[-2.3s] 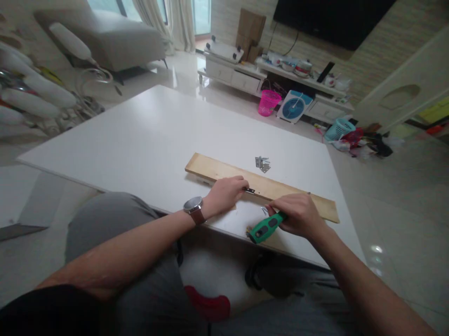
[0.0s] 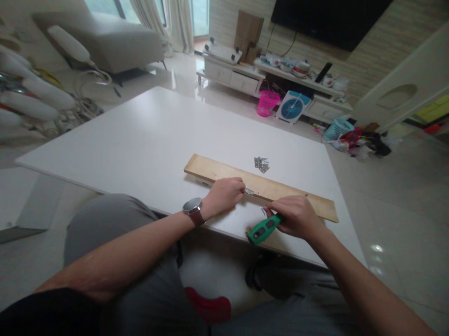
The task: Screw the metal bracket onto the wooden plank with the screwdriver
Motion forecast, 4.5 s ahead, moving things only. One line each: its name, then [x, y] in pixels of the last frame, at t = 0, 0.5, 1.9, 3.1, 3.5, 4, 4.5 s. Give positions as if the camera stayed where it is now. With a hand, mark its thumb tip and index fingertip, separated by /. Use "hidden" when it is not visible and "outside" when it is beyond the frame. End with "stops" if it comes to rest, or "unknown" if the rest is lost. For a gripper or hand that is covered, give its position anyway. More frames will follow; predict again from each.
green-handled screwdriver: [267, 227] [266, 226] [266, 226] [311, 185] [311, 179] [299, 188] [298, 211]
small screw: hidden hidden hidden hidden [292, 211] [285, 215] [282, 214]
left hand: [240, 192]/[241, 196] [239, 192]/[241, 196] [239, 193]/[243, 196] [246, 195]/[252, 196] stops
right hand: [266, 209]/[272, 216] [265, 210]/[271, 216] [265, 210]/[273, 217] [288, 181]/[290, 187] [294, 178]/[294, 181] [286, 192]/[288, 187] [292, 215]/[290, 216]

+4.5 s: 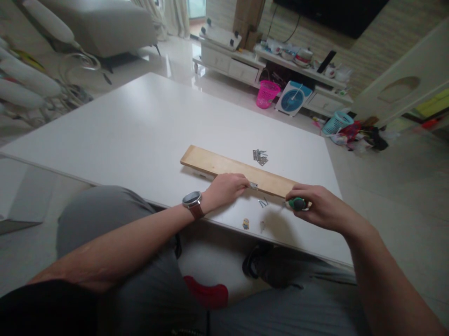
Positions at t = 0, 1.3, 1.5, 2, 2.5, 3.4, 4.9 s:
green-handled screwdriver: [297, 203] [305, 199] [311, 194] [322, 175] [303, 170] [300, 169] [311, 162]
small screw: [281, 206] [283, 207] [281, 213] [265, 197] [251, 186] [249, 184] [260, 185]
left hand: [244, 187]/[248, 190] [243, 188]/[245, 192] [241, 188]/[246, 191] [245, 192]/[249, 189] [252, 192]/[249, 189] [250, 186]/[247, 189] [245, 193]/[252, 187]
right hand: [291, 207]/[289, 208] [299, 208]/[298, 205] [300, 202]/[302, 199] [306, 175]/[313, 171] [289, 169]/[296, 166] [288, 169]/[296, 162] [298, 159]/[315, 152]

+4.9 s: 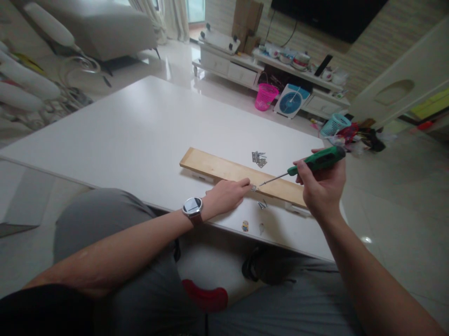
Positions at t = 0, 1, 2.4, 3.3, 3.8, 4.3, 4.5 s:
green-handled screwdriver: [309, 164] [302, 166] [286, 157] [282, 157] stops
right hand: [296, 162]/[312, 154] [288, 166]/[305, 156] [273, 154]/[292, 147] [286, 155]/[293, 132] [290, 156]/[296, 131] [289, 156]/[297, 136] [286, 156]/[295, 136]

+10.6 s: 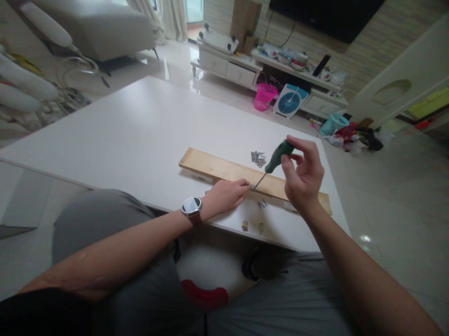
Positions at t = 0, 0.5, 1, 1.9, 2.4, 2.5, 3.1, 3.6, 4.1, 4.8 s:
small screw: [253, 189] [253, 190] [253, 189] [253, 189] [260, 182] [259, 181] [261, 173] [258, 173] stops
right hand: [283, 159]/[286, 139] [278, 158]/[288, 144] [288, 157]/[289, 140] [278, 160]/[287, 146] [287, 161]/[293, 144] [292, 163]/[295, 141] [286, 161]/[293, 143] [287, 159]/[289, 137] [282, 161]/[292, 143] [285, 162]/[293, 143]

